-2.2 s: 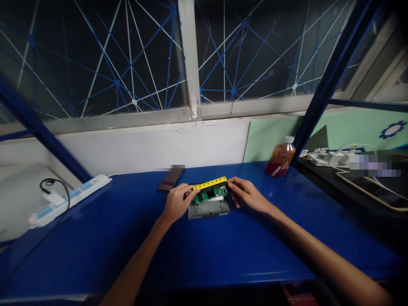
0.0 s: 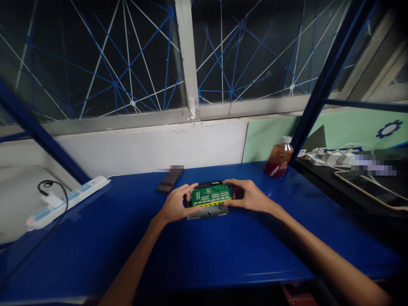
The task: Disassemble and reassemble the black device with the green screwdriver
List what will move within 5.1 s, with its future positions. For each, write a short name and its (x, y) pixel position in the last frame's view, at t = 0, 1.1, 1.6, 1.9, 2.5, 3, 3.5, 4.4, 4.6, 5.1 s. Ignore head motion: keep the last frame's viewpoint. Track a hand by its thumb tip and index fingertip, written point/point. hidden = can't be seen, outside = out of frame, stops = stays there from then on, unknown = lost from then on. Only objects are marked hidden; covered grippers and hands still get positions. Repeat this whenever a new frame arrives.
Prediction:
green circuit board with yellow ports: (211, 196) (210, 209) (210, 209) (210, 209) (211, 209) (211, 210) (211, 209) (214, 208) stops
green and black screwdriver: hidden (236, 184) (238, 182) (239, 181) (245, 172) (239, 176) (237, 177) (233, 181) stops
left hand: (200, 207)/(200, 185) (201, 226)/(202, 202) (204, 223)/(203, 201) (208, 223)/(206, 201) (209, 222)/(206, 203) (209, 222)/(208, 204) (211, 222)/(210, 205) (223, 217)/(221, 214) (221, 215)/(221, 215) (221, 214)/(220, 216)
right hand: (225, 204)/(222, 185) (225, 219)/(221, 197) (224, 199)/(225, 188) (234, 184)/(239, 181) (242, 170)/(243, 172) (236, 175)/(238, 176) (235, 177)/(237, 178) (235, 178)/(237, 180) stops

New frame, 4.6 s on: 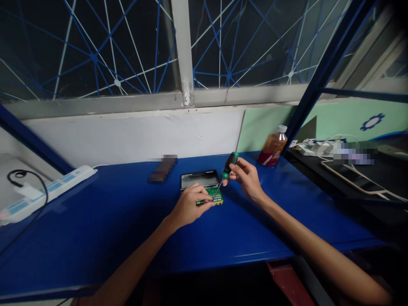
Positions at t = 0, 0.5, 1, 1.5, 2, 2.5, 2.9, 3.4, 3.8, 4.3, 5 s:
green and black screwdriver: (228, 169) (228, 169) (226, 170) (211, 171) (207, 173) stops
left hand: (215, 203)/(214, 202) (214, 202)/(214, 204) (212, 200)/(212, 202) (205, 196)/(208, 196) (204, 196)/(206, 197) (207, 197)/(207, 197) (208, 196)/(211, 197) (207, 194)/(210, 194) (207, 192)/(206, 195) (207, 194)/(208, 193) (205, 193)/(207, 197)
right hand: (230, 166)/(231, 168) (229, 167)/(230, 168) (226, 170)/(226, 169) (209, 177)/(209, 168) (206, 180)/(206, 170) (205, 183)/(205, 172) (205, 180)/(199, 159) (205, 184)/(199, 159) (203, 185)/(198, 160) (203, 185)/(205, 157) (206, 186)/(201, 158)

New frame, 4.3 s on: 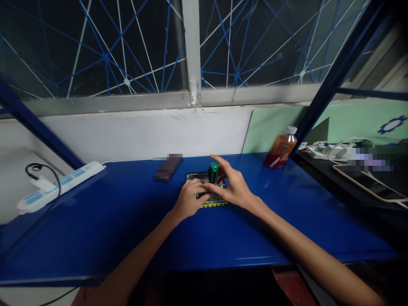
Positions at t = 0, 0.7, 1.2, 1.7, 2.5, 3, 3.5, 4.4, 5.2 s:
green and black screwdriver: (213, 174) (212, 175) (211, 173) (211, 177) (210, 174) (211, 176) (212, 177) (242, 153) (243, 163)
left hand: (212, 193)/(212, 193) (210, 193)/(212, 197) (211, 192)/(212, 195) (212, 193)/(210, 195) (212, 191)/(213, 196) (211, 193)/(214, 196) (211, 192)/(210, 199) (213, 207)/(213, 192) (212, 207)/(212, 192)
right hand: (209, 185)/(211, 156) (211, 186)/(207, 158) (211, 184)/(207, 158) (208, 187)/(206, 161) (213, 184)/(207, 159) (211, 186)/(207, 161) (210, 188)/(208, 161) (235, 160)/(248, 136) (240, 172)/(243, 150)

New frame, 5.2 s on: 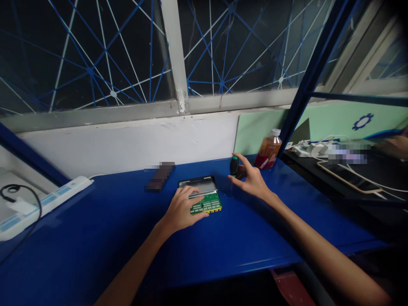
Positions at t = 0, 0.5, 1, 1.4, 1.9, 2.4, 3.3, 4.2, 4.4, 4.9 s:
left hand: (207, 214)/(206, 199) (209, 209)/(211, 202) (214, 204)/(213, 203) (213, 204)/(212, 204) (212, 203)/(212, 203) (211, 203)/(212, 204) (211, 204)/(212, 205) (207, 201)/(210, 203) stops
right hand: (231, 177)/(233, 154) (230, 174)/(238, 150) (222, 178)/(232, 154) (223, 177)/(234, 154) (224, 177)/(235, 153) (223, 180)/(234, 153) (222, 182)/(233, 155) (224, 178)/(235, 153) (221, 179)/(232, 155) (220, 180)/(230, 155)

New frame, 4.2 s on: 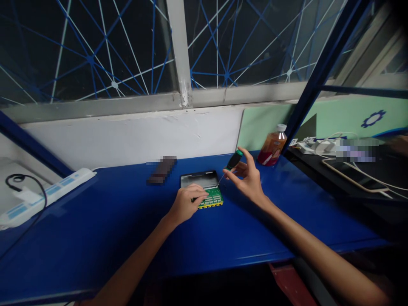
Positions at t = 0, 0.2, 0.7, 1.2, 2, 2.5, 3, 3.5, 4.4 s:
green and black screwdriver: (231, 164) (229, 165) (229, 165) (227, 166) (213, 164) (216, 165) stops
left hand: (208, 195)/(211, 197) (208, 195)/(211, 196) (207, 194)/(211, 195) (207, 192)/(209, 193) (204, 195)/(209, 197) (206, 195)/(208, 197) (205, 191)/(202, 197) (203, 189)/(199, 197) (204, 192)/(204, 195)
right hand: (226, 172)/(238, 148) (223, 174)/(234, 150) (222, 174)/(233, 150) (223, 174)/(230, 150) (211, 170)/(210, 149) (214, 170)/(209, 150) (215, 168)/(212, 151) (215, 169)/(214, 150) (215, 172)/(214, 152)

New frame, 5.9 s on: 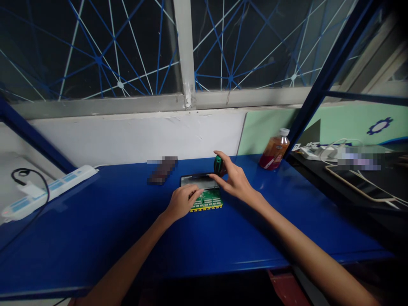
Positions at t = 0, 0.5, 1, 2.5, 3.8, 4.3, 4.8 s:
left hand: (202, 190)/(197, 199) (203, 191)/(197, 199) (204, 191)/(197, 199) (199, 191)/(203, 191) (195, 184)/(194, 193) (198, 187)/(195, 196) (200, 188)/(195, 197)

